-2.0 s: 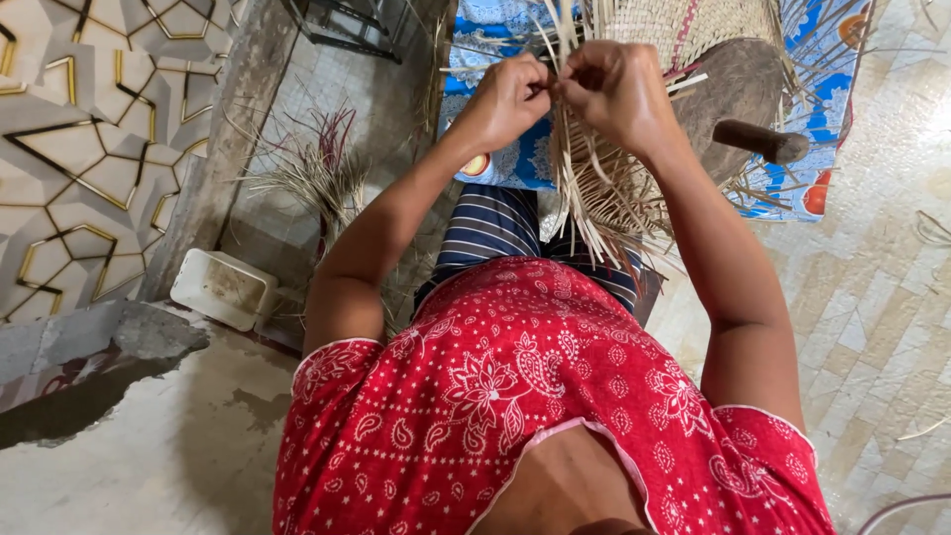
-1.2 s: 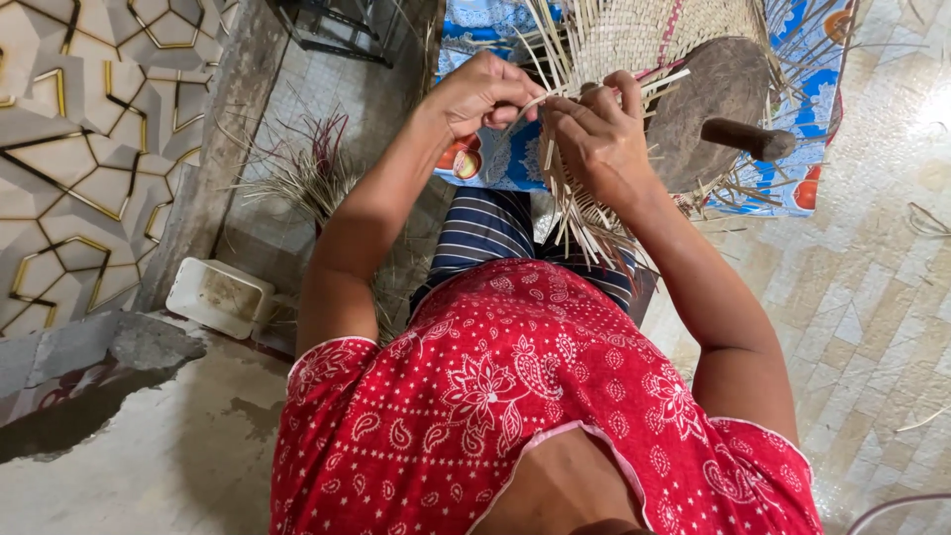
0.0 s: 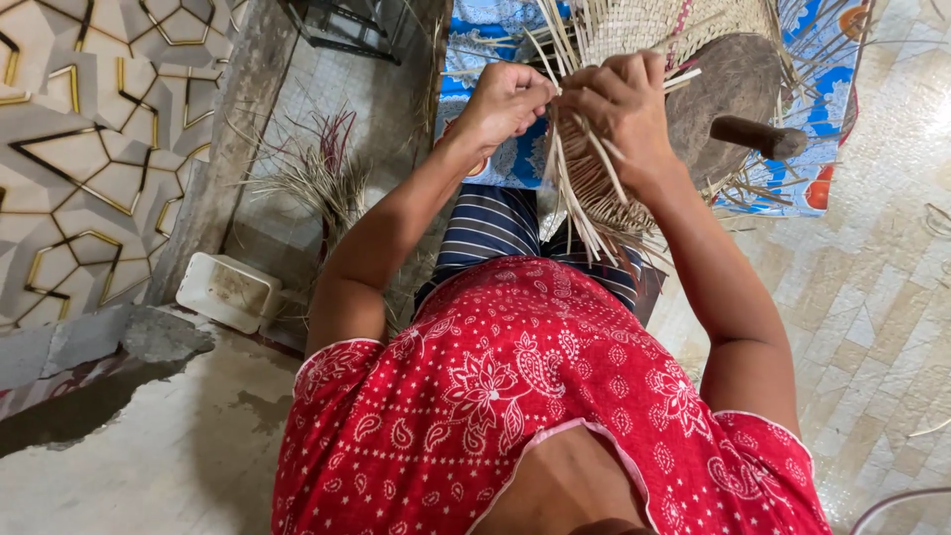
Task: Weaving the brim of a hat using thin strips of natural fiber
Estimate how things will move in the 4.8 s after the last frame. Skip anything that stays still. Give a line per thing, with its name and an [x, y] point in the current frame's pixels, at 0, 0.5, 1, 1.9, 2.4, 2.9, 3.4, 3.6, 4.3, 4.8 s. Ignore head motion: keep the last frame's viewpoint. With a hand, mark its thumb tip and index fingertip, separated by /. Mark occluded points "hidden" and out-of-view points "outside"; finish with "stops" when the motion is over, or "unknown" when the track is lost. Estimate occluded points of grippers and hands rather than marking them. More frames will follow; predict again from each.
left hand: [555, 93]/[554, 103] [551, 94]/[551, 102] [557, 93]/[556, 108] [557, 96]/[559, 97] [569, 101]/[572, 101] [564, 91]/[554, 90] [578, 88]/[547, 81] [565, 90]/[553, 87] [555, 87]/[544, 84] [552, 83]/[550, 86]
right hand: [548, 110]/[556, 91] [567, 69]/[573, 59] [553, 109]/[553, 96] [573, 94]/[590, 88] [570, 43]/[577, 53] [582, 71]/[577, 98] [579, 93]/[579, 79] [594, 91]/[596, 96] [513, 173]/[489, 149] [553, 140]/[542, 138]

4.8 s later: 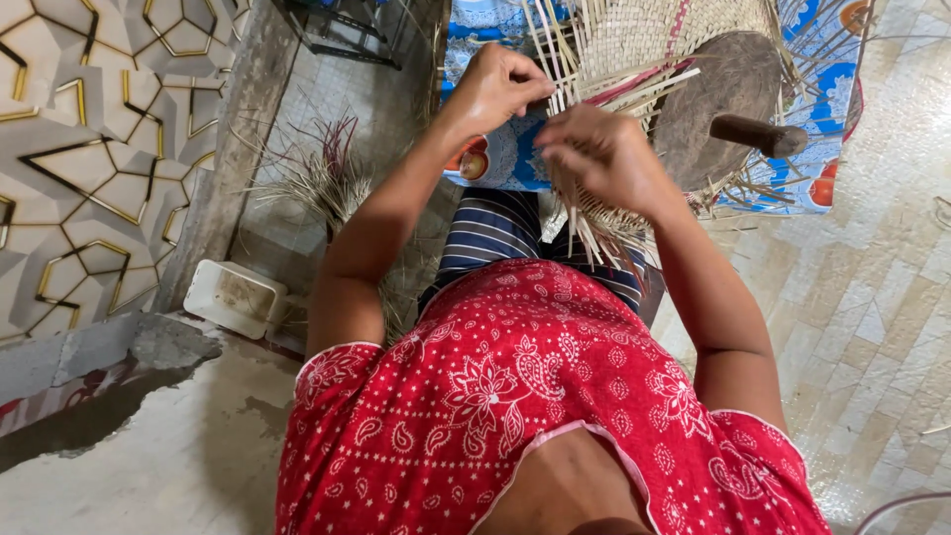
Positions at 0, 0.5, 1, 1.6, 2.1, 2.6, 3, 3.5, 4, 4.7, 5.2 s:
left hand: [553, 90]/[551, 93] [544, 94]/[538, 107] [551, 89]/[545, 101] [553, 93]/[548, 100] [558, 87]/[555, 99] [554, 90]/[559, 98] [557, 91]/[559, 93] [558, 88]/[560, 102] [561, 91]/[561, 95] [572, 86]/[571, 97] [571, 97]/[574, 88]
right hand: [553, 147]/[542, 145] [567, 66]/[558, 70] [549, 106]/[558, 110] [550, 114]/[546, 108] [572, 104]/[572, 82] [558, 69]/[570, 64] [566, 78]/[584, 75] [572, 75]/[563, 78] [564, 77]/[582, 79] [562, 35]/[575, 48] [573, 86]/[585, 83]

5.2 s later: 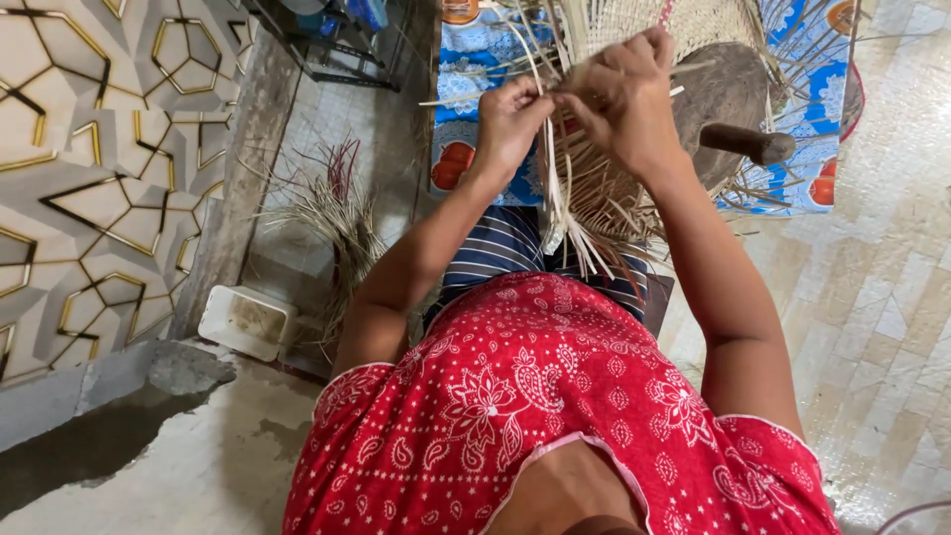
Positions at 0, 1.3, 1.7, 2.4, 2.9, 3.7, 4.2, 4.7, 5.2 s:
left hand: [554, 105]/[556, 96] [552, 104]/[549, 89] [537, 94]/[529, 90] [535, 93]/[535, 92] [531, 87]/[535, 99] [525, 90]/[539, 91] [544, 89]/[541, 97] stops
right hand: [553, 95]/[565, 91] [560, 107]/[549, 110] [518, 188]/[513, 178] [556, 149]/[552, 159] [549, 59]/[547, 63] [549, 117]/[550, 114] [543, 119]/[537, 109] [554, 106]/[550, 79] [543, 60]/[562, 81]

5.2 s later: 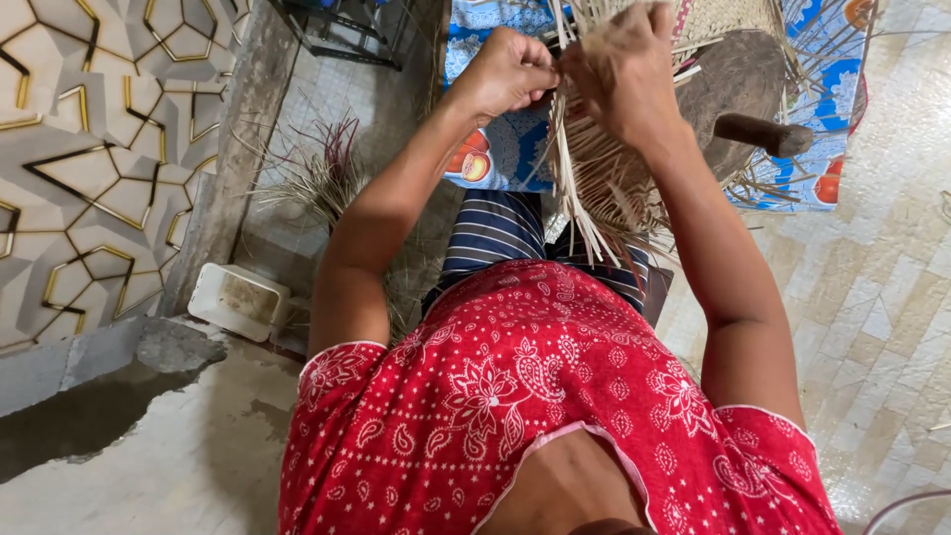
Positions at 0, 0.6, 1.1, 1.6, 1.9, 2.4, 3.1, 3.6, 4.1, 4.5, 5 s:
left hand: [555, 80]/[549, 87] [559, 74]/[562, 80] [563, 84]/[566, 95] [573, 70]/[557, 96] [570, 77]/[576, 89] [567, 78]/[571, 73] [572, 63]/[559, 69] [576, 77]/[567, 58] [574, 80]/[572, 65] [582, 72]/[570, 51] [556, 63]/[544, 73]
right hand: [561, 47]/[579, 70] [569, 70]/[587, 88] [575, 40]/[576, 41] [580, 97]/[571, 90] [573, 30]/[581, 30] [565, 62]/[576, 60] [584, 122]/[574, 127] [579, 162]/[573, 153] [624, 98]/[604, 96] [595, 62]/[584, 59] [518, 137]/[510, 129]

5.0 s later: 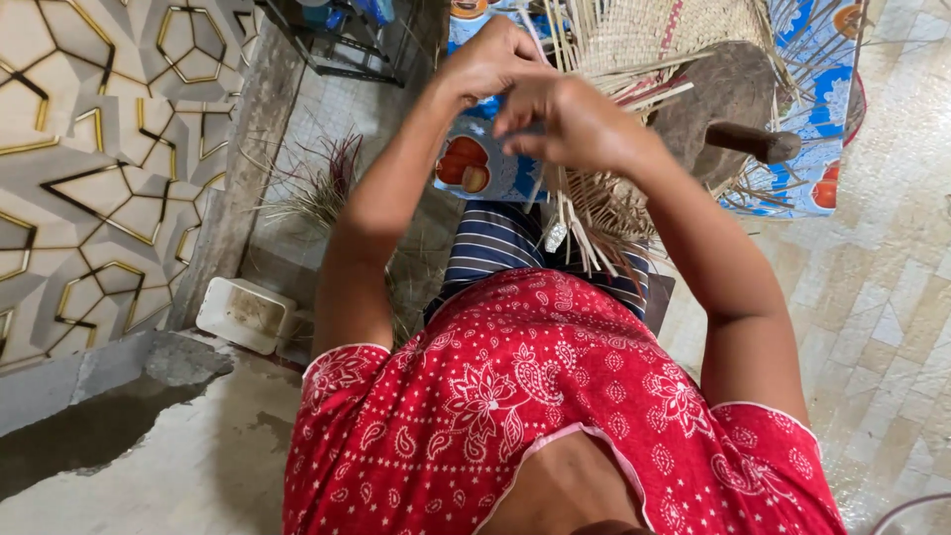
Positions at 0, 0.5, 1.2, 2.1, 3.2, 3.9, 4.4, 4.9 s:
left hand: [550, 76]/[539, 86] [545, 85]/[545, 85] [540, 81]/[530, 96] [543, 76]/[532, 88] [554, 79]/[553, 87] [553, 80]/[554, 89] [553, 82]/[557, 80] [555, 79]/[557, 96]
right hand: [514, 147]/[506, 140] [539, 170]/[529, 169] [561, 50]/[560, 61] [551, 117]/[550, 104] [535, 120]/[533, 119] [564, 52]/[567, 54] [569, 62]/[573, 67] [567, 75]/[566, 71]

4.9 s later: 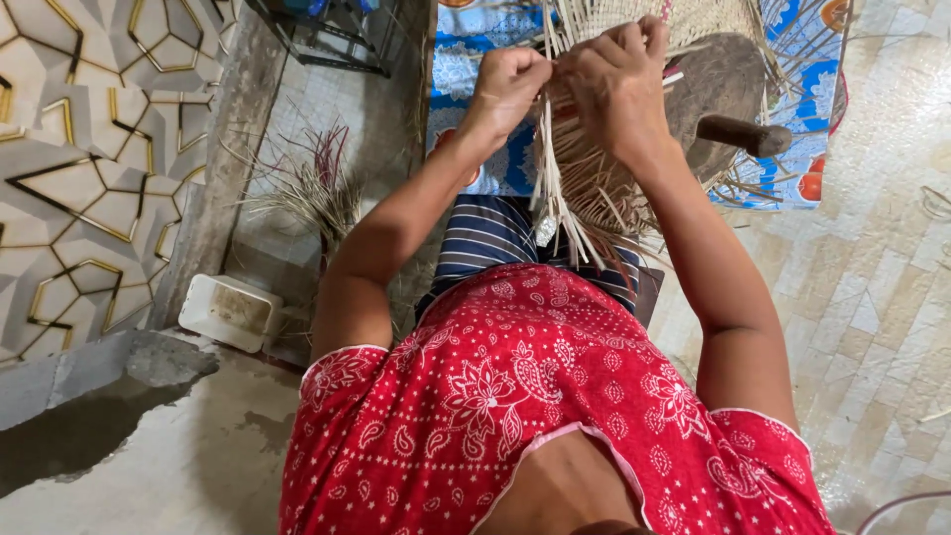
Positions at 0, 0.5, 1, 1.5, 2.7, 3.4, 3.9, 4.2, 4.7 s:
left hand: [550, 69]/[552, 87] [555, 73]/[556, 77] [557, 72]/[550, 88] [557, 65]/[538, 93] [575, 76]/[547, 72] [565, 64]/[563, 60] [540, 67]/[539, 58] [546, 66]/[542, 66] [555, 71]/[551, 84]
right hand: [563, 65]/[562, 61] [562, 51]/[570, 50] [566, 52]/[573, 54] [557, 81]/[557, 80] [604, 127]/[606, 159] [582, 57]/[577, 60] [514, 170]/[502, 148] [539, 157]/[534, 161] [574, 55]/[568, 50]

